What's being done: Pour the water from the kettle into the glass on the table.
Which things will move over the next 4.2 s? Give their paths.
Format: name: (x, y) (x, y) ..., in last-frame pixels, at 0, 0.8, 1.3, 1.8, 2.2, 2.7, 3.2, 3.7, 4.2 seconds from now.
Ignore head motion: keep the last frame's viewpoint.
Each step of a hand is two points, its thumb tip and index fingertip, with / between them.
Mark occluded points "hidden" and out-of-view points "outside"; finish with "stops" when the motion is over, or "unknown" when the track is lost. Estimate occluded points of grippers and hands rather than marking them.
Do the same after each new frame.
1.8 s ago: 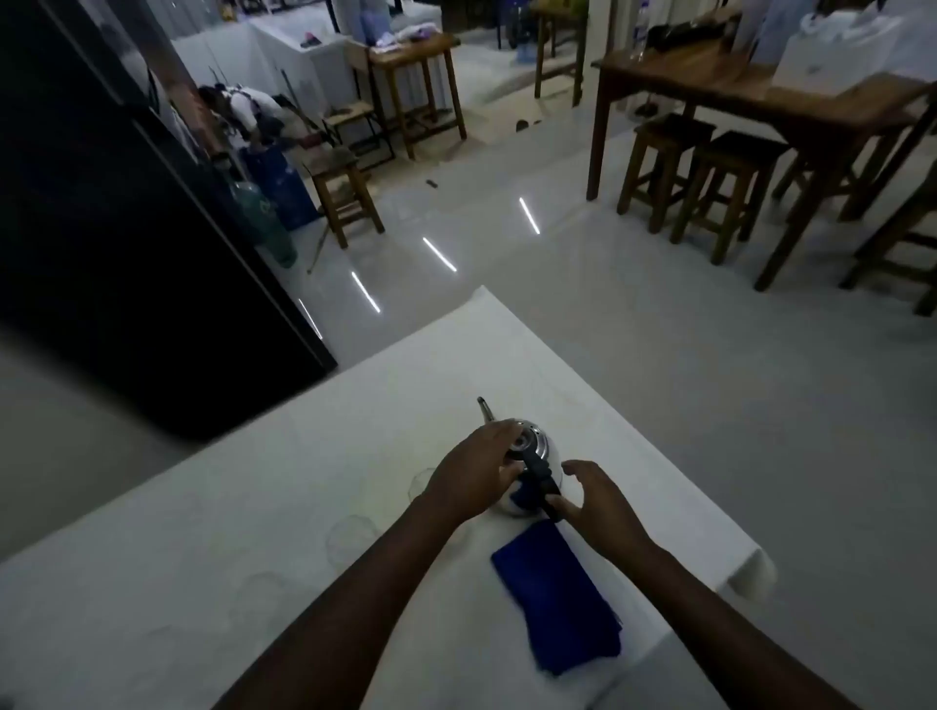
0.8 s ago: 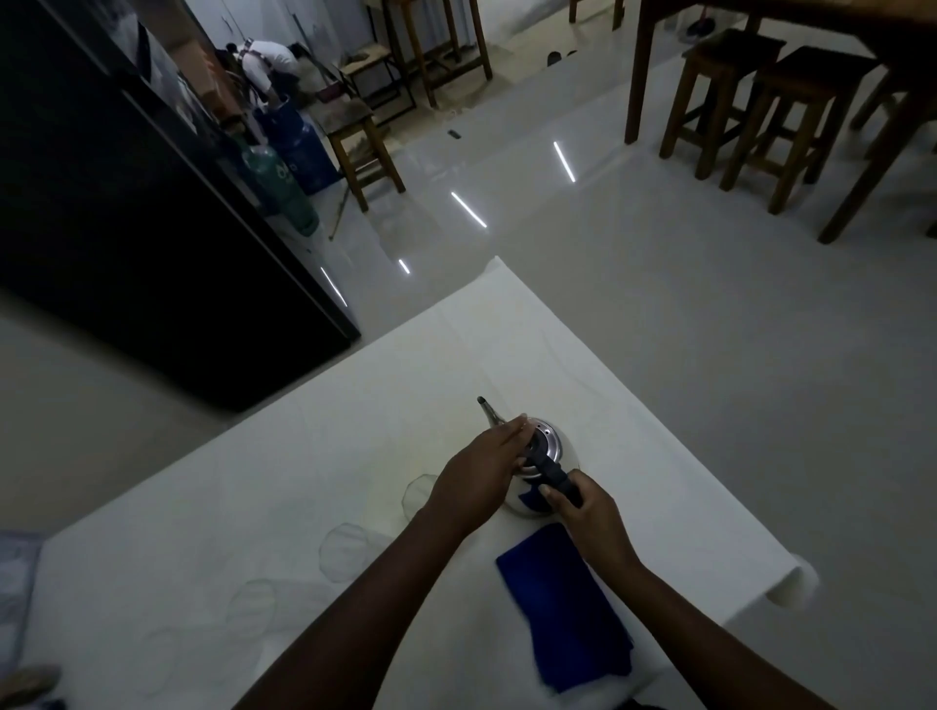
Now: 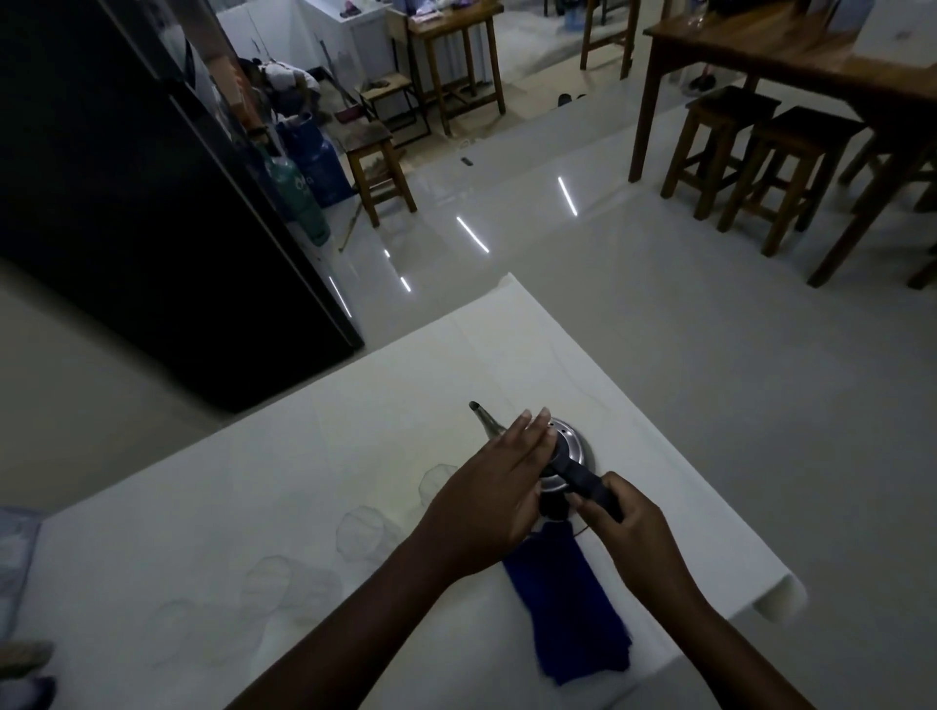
steel kettle with black handle: (556, 471) outside outside outside outside outside outside outside outside
left hand: (537, 478)/(551, 424) (255, 698)/(279, 618) outside/(156, 691) outside/(149, 665) outside/(149, 660) outside/(148, 655) outside/(150, 653) outside/(145, 657) outside/(144, 659)
right hand: (574, 496)/(587, 513) (316, 708)/outside outside outside outside outside outside outside outside

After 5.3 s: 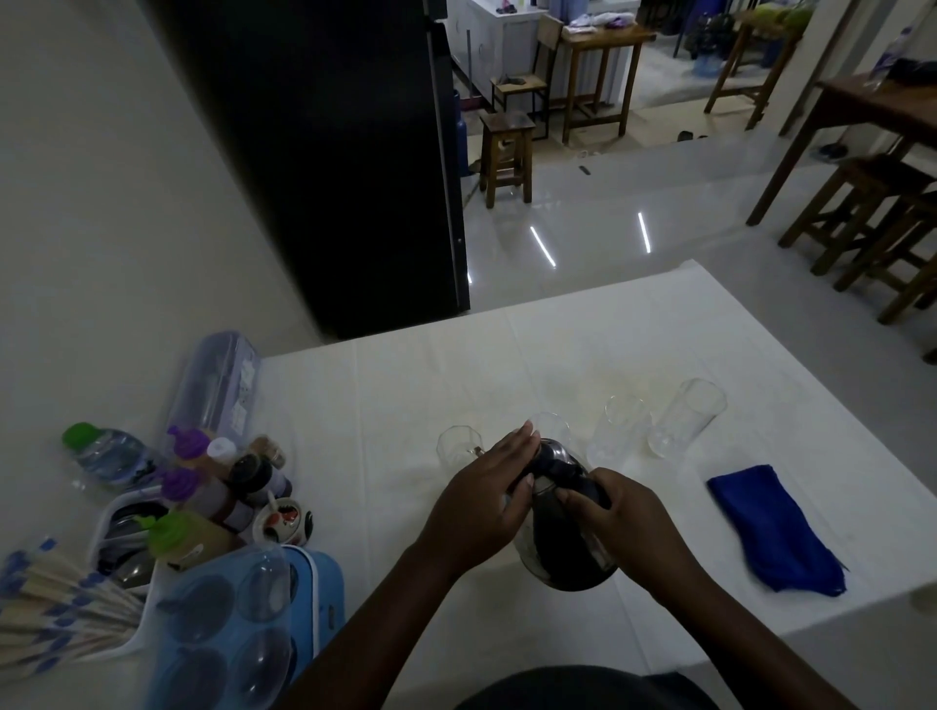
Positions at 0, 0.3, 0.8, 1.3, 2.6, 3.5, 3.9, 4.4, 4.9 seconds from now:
steel kettle with black handle: (562, 517) (564, 515) (566, 516) (557, 519) (672, 500) stops
left hand: (531, 473)/(536, 429) (531, 471)/(536, 427) (529, 467)/(536, 426) (537, 472)/(546, 432) (657, 460)/(649, 416) (651, 457)/(642, 418) stops
right hand: (559, 490)/(568, 501) (561, 488)/(569, 496) (562, 486)/(570, 494) (567, 504)/(581, 521) (673, 484)/(684, 491) (671, 477)/(677, 480) (669, 477)/(676, 479) (672, 473)/(677, 476) (669, 470)/(670, 469)

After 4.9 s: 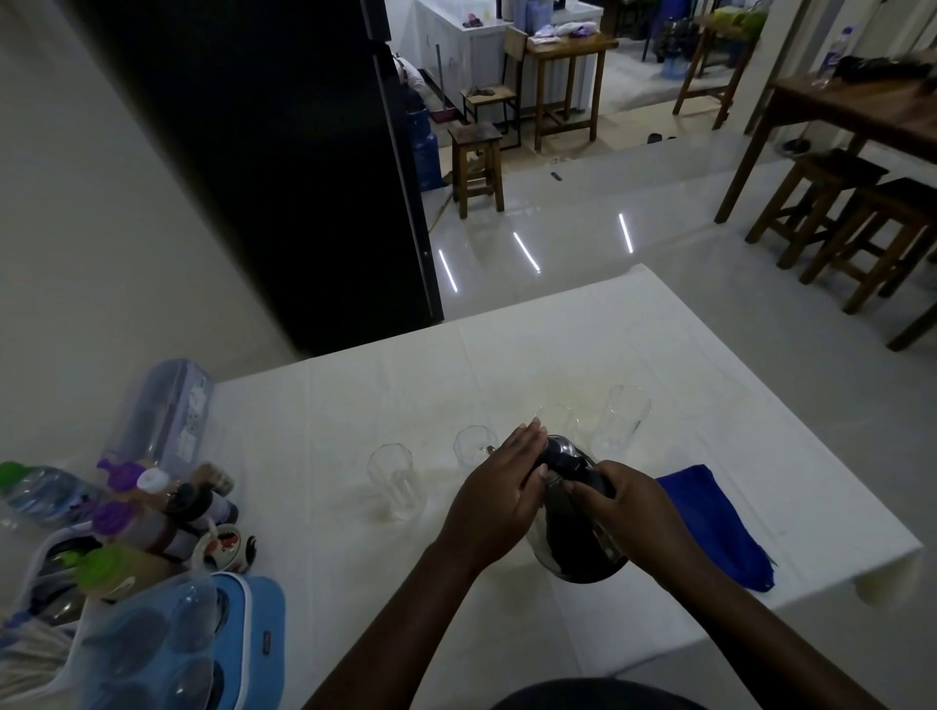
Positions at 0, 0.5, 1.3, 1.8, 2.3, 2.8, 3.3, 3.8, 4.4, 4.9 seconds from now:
steel kettle with black handle: (574, 511) (573, 509) (571, 505) (575, 506) (570, 509) (613, 501) (686, 472) (680, 462) stops
left hand: (544, 465)/(544, 425) (541, 463)/(542, 424) (538, 458)/(538, 420) (538, 458)/(539, 419) (540, 461)/(542, 423) (601, 459)/(600, 415) (677, 430)/(665, 391) (654, 415)/(643, 381) (643, 414)/(634, 383) (647, 415)/(638, 383)
right hand: (567, 480)/(572, 478) (566, 476)/(569, 474) (564, 473)/(570, 465) (565, 469)/(571, 460) (562, 480)/(571, 484) (620, 487)/(634, 505) (690, 456)/(717, 477) (674, 437)/(690, 451) (665, 434)/(681, 444) (667, 432)/(683, 448)

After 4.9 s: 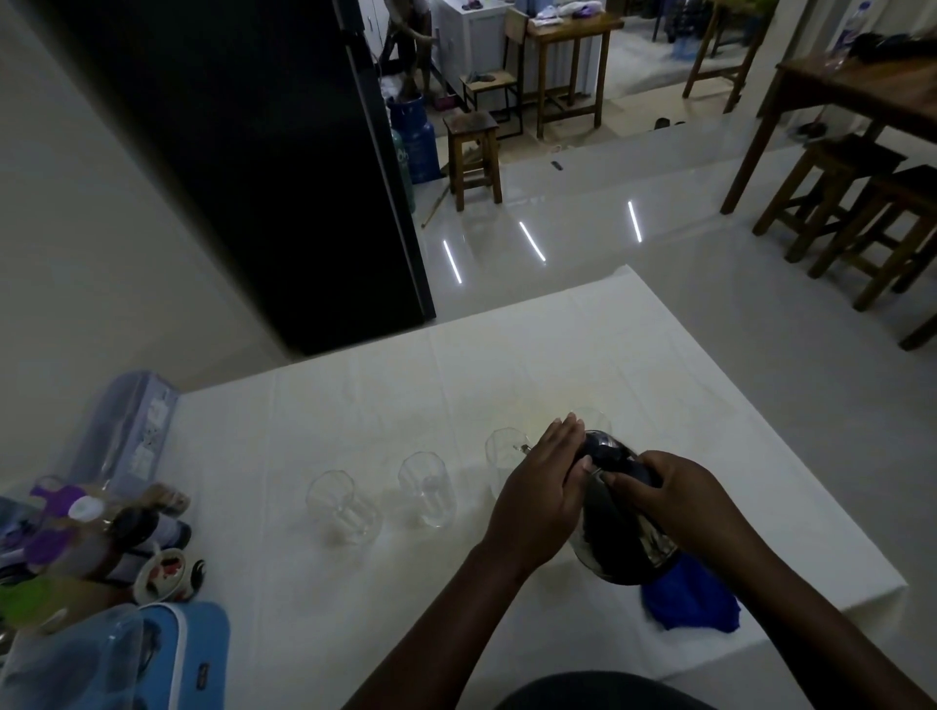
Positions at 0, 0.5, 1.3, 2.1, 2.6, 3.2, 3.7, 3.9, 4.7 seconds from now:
steel kettle with black handle: (619, 509) (625, 507) (628, 502) (629, 502) (626, 505) (644, 506) (711, 480) (711, 477) (724, 468)
left hand: (586, 456)/(581, 417) (590, 451)/(582, 414) (587, 446)/(582, 407) (584, 445)/(578, 407) (587, 450)/(581, 409) (635, 461)/(630, 419) (702, 441)/(684, 400) (697, 436)/(681, 399) (689, 429)/(672, 391)
right hand: (608, 474)/(625, 492) (609, 469)/(631, 483) (610, 462)/(627, 475) (604, 464)/(628, 477) (608, 466)/(630, 481) (650, 495)/(673, 516) (711, 468)/(729, 489) (709, 460)/(727, 477) (711, 439)/(729, 451)

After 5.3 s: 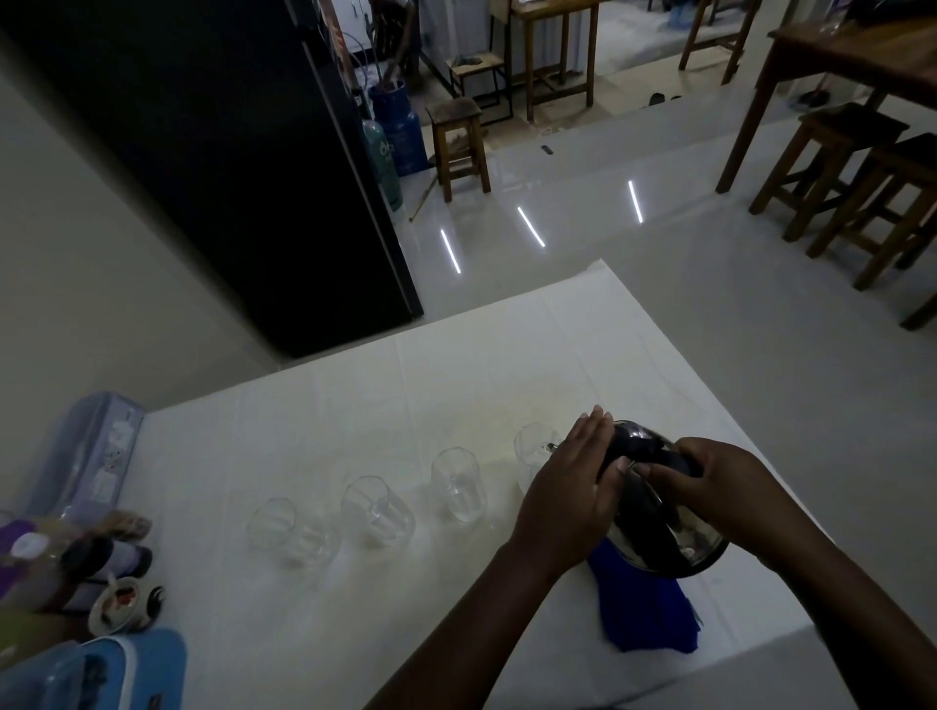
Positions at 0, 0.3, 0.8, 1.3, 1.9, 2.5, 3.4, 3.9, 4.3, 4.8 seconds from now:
steel kettle with black handle: (656, 499) (655, 499) (658, 499) (658, 499) (661, 498) (665, 497) (674, 493) (670, 491) (665, 500) (659, 496)
left hand: (622, 458)/(608, 412) (617, 456)/(606, 412) (617, 456)/(606, 411) (619, 454)/(607, 410) (619, 453)/(605, 408) (622, 453)/(608, 407) (624, 450)/(609, 402) (624, 447)/(606, 399) (633, 459)/(620, 413) (652, 458)/(653, 414)
right hand: (643, 466)/(669, 484) (640, 464)/(667, 482) (640, 464)/(665, 482) (639, 462)/(664, 479) (638, 457)/(662, 475) (641, 457)/(662, 471) (644, 452)/(661, 460) (642, 449)/(663, 464) (648, 467)/(671, 485) (667, 480)/(695, 503)

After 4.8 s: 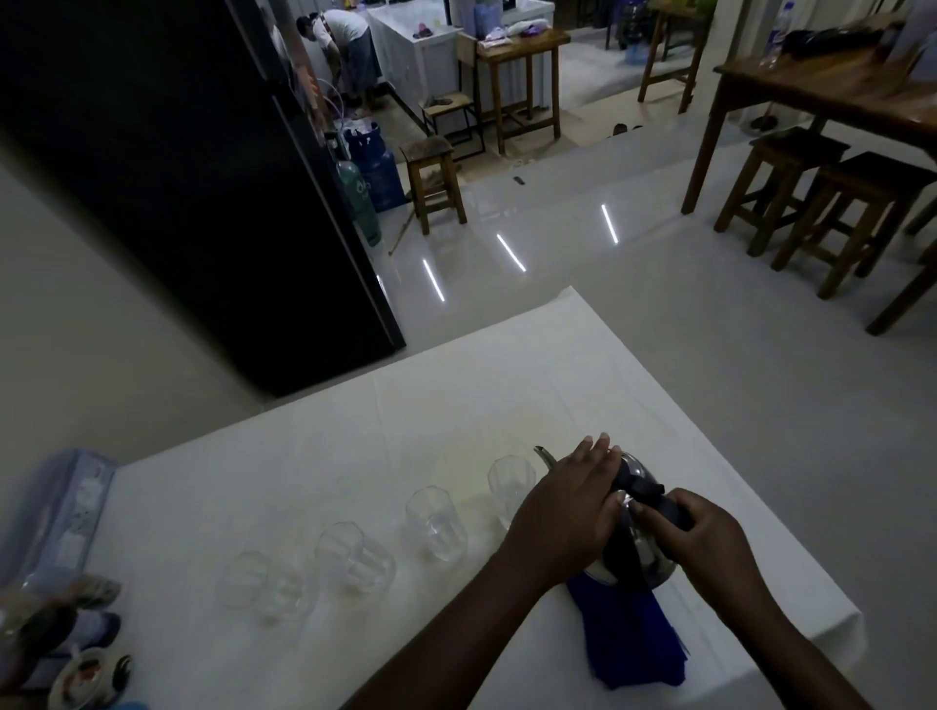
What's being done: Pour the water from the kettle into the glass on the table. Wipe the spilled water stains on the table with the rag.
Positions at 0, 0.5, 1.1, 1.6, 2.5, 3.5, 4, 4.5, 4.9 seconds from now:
steel kettle with black handle: (630, 524) (620, 466) (607, 463) stops
blue rag: (628, 629) (628, 629) (628, 629) (628, 629) (616, 599) (560, 609) (540, 595) (516, 593) (506, 600)
left hand: (616, 487)/(615, 443) (624, 471)/(611, 425) (604, 482)/(594, 442) (605, 498)/(604, 468) (523, 630)/(523, 593) (443, 688)/(446, 659) (432, 677)/(435, 642) (427, 679)/(431, 646) (423, 684)/(427, 649)
right hand: (634, 509)/(660, 531) (631, 477)/(641, 497) (620, 480)/(624, 491) (623, 509)/(639, 498) (574, 608)/(586, 562) (527, 636)/(520, 584) (515, 613)/(503, 571) (496, 618)/(478, 565) (490, 631)/(463, 580)

